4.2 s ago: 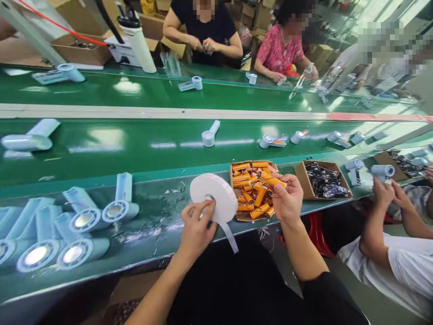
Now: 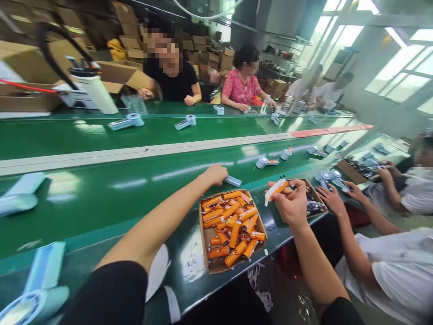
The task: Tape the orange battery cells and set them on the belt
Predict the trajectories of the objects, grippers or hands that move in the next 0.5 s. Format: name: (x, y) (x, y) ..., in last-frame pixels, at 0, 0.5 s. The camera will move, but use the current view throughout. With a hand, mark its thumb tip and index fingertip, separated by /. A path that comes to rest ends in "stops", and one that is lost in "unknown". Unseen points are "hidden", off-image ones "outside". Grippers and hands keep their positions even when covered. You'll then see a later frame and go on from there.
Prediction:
orange battery cell: (277, 190) (244, 169)
left hand: (221, 184)/(225, 182) (230, 175)/(230, 175)
right hand: (273, 194)/(290, 186) (237, 174)/(240, 166)

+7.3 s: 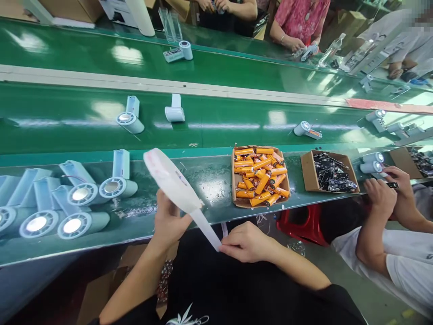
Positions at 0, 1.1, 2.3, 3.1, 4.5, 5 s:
white tape roll: (172, 181) (199, 187) (200, 183) (199, 181) (205, 181) (207, 181)
orange battery cell: hidden hidden hidden hidden (264, 175) (288, 171)
left hand: (198, 203)/(182, 188) (209, 209)/(202, 188) (207, 205)/(203, 188) (206, 203)/(202, 186) (208, 202)/(209, 186) (209, 202)/(211, 185)
right hand: (217, 250)/(220, 253) (260, 181)/(261, 174) (302, 181)/(296, 167) (260, 177)/(259, 165) (263, 183)/(260, 177) (285, 177)/(288, 168)

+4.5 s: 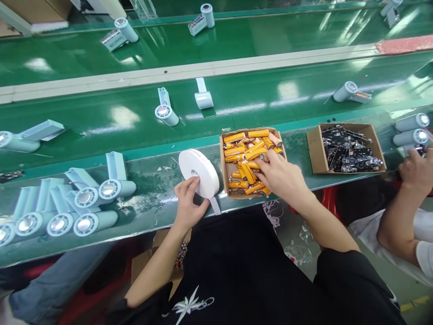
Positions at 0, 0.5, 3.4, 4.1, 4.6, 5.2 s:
white tape roll: (199, 173) (202, 173) (168, 204) (190, 173) (185, 182) (201, 185)
orange battery cell: (260, 161) (280, 155) hidden hidden hidden hidden
orange battery cell: hidden hidden hidden hidden (250, 163) (264, 155)
left hand: (205, 193)/(201, 178) (207, 194)/(204, 177) outside (200, 193)/(198, 172) (199, 204)/(191, 184) (208, 203)/(209, 187)
right hand: (260, 170)/(257, 164) (277, 164)/(281, 152) (165, 259)/(176, 239) (223, 238)/(225, 225) (245, 167)/(250, 158) (259, 156)/(258, 146)

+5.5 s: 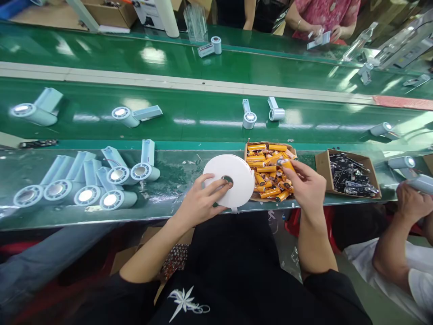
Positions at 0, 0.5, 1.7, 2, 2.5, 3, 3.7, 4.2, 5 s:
white tape roll: (229, 181) (230, 182) (210, 196) (187, 178) stops
orange battery cell: (286, 165) (286, 165) (355, 156) (332, 171) hidden hidden hidden hidden (234, 128)
light blue fan housing: (275, 110) (275, 110) (275, 110) (275, 110) (314, 102) (218, 127) (221, 132) (219, 134) (235, 134)
left hand: (226, 199)/(233, 184) (226, 201)/(234, 186) (215, 215)/(216, 199) (237, 161)/(237, 153) (282, 127)/(283, 120) (205, 129)/(213, 132) (201, 135)/(202, 129) (212, 131)/(212, 125) (234, 131)/(238, 133)
right hand: (285, 165)/(286, 159) (282, 167)/(287, 161) (347, 160)/(346, 154) (321, 178)/(325, 170) unknown

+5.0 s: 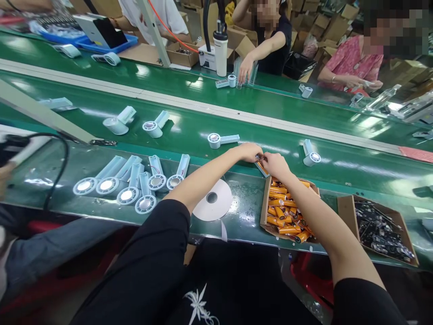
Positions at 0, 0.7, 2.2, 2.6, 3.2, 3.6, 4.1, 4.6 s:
orange battery cell: (261, 160) (268, 162) hidden (296, 161) stops
light blue fan housing: (260, 165) (265, 164) hidden (290, 155) stops
light blue fan housing: (311, 153) (311, 153) (311, 153) (302, 146) (288, 133) (244, 177) (244, 182) (245, 185)
light blue fan housing: (222, 140) (222, 140) (222, 140) (236, 148) (175, 194) (190, 172) (185, 178) (178, 183)
left hand: (257, 161)/(260, 162) (266, 156)/(267, 157) (232, 162)/(231, 156) (235, 163)/(230, 153) (185, 208)/(178, 195) (198, 178)/(193, 172) (184, 190)/(186, 184) (207, 222)/(211, 205)

